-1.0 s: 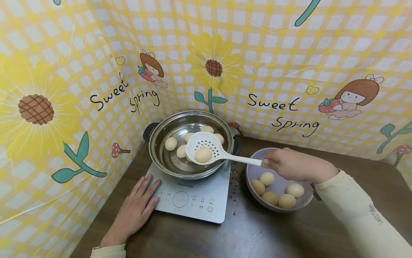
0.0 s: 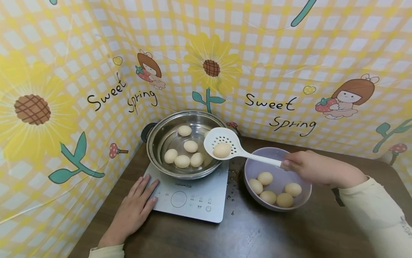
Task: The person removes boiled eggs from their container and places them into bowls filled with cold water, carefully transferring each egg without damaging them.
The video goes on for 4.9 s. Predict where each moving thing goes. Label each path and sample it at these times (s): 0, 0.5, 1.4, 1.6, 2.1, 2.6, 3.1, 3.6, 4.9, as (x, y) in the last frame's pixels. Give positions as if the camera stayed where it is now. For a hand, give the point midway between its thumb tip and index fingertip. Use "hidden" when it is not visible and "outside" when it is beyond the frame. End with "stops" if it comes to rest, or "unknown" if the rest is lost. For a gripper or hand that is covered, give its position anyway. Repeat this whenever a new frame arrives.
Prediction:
white slotted spoon: (239, 150) (245, 152) (262, 158) (267, 160) (275, 167) (280, 173) (291, 165) (296, 154) (242, 142)
beige egg: (222, 150) (228, 151) (246, 156) (251, 158) (259, 166) (264, 170) (276, 170) (274, 186) (274, 186)
right hand: (275, 167) (282, 170) (301, 177) (306, 180) (312, 188) (317, 194) (330, 187) (337, 180) (281, 164)

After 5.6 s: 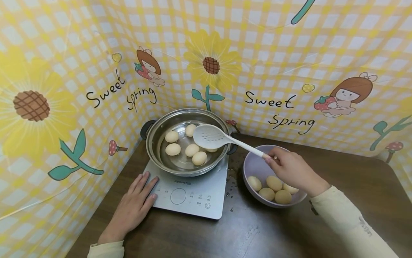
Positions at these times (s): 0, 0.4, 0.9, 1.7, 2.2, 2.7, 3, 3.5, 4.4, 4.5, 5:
white slotted spoon: (227, 140) (222, 144) (210, 155) (202, 157) (203, 154) (209, 152) (216, 149) (224, 148) (236, 147) (237, 147) (245, 148)
beige egg: (200, 158) (200, 158) (191, 167) (187, 165) (187, 153) (195, 150) (201, 147) (209, 145) (222, 144) (224, 144) (230, 145)
right hand: (258, 160) (255, 162) (248, 161) (238, 162) (241, 163) (243, 160) (250, 158) (259, 158) (271, 159) (273, 160) (280, 162)

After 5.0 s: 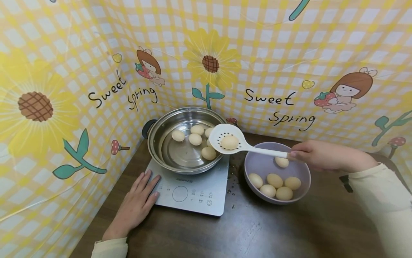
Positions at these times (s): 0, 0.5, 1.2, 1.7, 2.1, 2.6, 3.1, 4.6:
white slotted spoon: (245, 145) (252, 147) (263, 149) (270, 151) (276, 155) (281, 155) (286, 142) (222, 146)
beige egg: (230, 143) (238, 144) (249, 145) (256, 148) (263, 152) (268, 160) (258, 166) (258, 166)
right hand: (280, 159) (290, 161) (302, 164) (309, 167) (315, 170) (318, 170) (323, 163) (257, 163)

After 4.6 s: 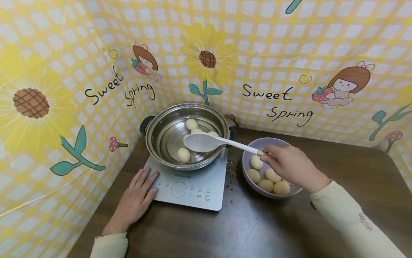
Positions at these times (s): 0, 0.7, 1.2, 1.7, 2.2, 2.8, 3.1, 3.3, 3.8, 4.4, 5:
white slotted spoon: (220, 142) (195, 150) (196, 151) (197, 150) (201, 149) (205, 148) (207, 148) (207, 148) (209, 147) (225, 140) (241, 139)
beige egg: (183, 155) (177, 160) (181, 158) (178, 153) (184, 149) (195, 149) (193, 150) (193, 150) (195, 147) (214, 138) (230, 135)
right hand: (254, 158) (230, 160) (231, 161) (233, 162) (236, 160) (246, 158) (251, 161) (251, 162) (252, 159) (264, 156) (279, 157)

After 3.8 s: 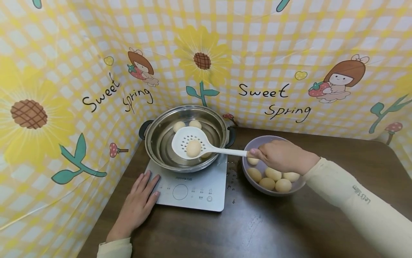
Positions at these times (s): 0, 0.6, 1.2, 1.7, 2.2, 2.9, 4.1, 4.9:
white slotted spoon: (207, 148) (223, 140) (239, 138) (251, 140) (270, 146) (281, 147) (272, 131) (215, 138)
beige egg: (194, 148) (212, 139) (228, 135) (241, 136) (259, 142) (264, 149) (260, 166) (260, 166)
right hand: (250, 158) (263, 154) (278, 155) (291, 160) (308, 169) (324, 173) (316, 162) (260, 155)

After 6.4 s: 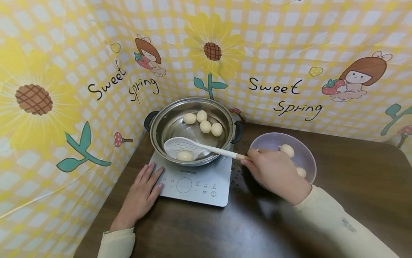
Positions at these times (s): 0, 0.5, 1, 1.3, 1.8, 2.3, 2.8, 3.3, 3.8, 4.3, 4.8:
white slotted spoon: (199, 148) (201, 147) (203, 146) (211, 142) (221, 136) (234, 133) (241, 133) (247, 134) (253, 136) (265, 141) (277, 146)
beige egg: (185, 156) (184, 155) (185, 147) (190, 143) (202, 136) (217, 131) (231, 127) (240, 127) (246, 129) (260, 134) (275, 140)
right hand: (241, 161) (239, 161) (240, 158) (247, 154) (257, 152) (268, 150) (276, 151) (282, 152) (288, 153) (303, 159) (316, 164)

